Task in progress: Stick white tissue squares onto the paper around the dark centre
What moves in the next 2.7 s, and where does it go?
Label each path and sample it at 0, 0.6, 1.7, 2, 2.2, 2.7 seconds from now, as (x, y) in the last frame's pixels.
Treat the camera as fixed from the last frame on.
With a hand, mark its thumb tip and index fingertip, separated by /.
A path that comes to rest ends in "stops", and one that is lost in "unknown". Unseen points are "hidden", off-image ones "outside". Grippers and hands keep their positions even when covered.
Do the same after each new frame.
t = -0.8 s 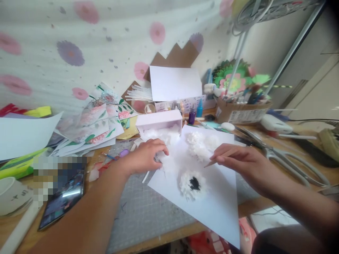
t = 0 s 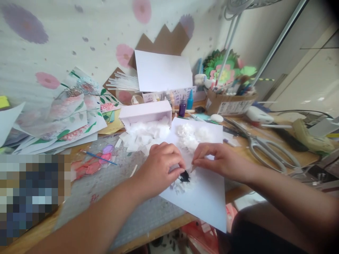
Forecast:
thin wooden stick: (192, 168) (192, 160) (188, 165) (191, 160) (192, 157) (191, 165)
left hand: (183, 170)/(185, 172) (182, 172)/(184, 176) (158, 150)/(162, 150) (160, 172)/(166, 158) (159, 166)/(164, 159) (158, 159)/(160, 163)
right hand: (195, 162)/(195, 165) (194, 156)/(194, 162) (190, 155)/(191, 164) (191, 147)/(193, 157) (195, 141)/(195, 151) (192, 153)/(192, 163)

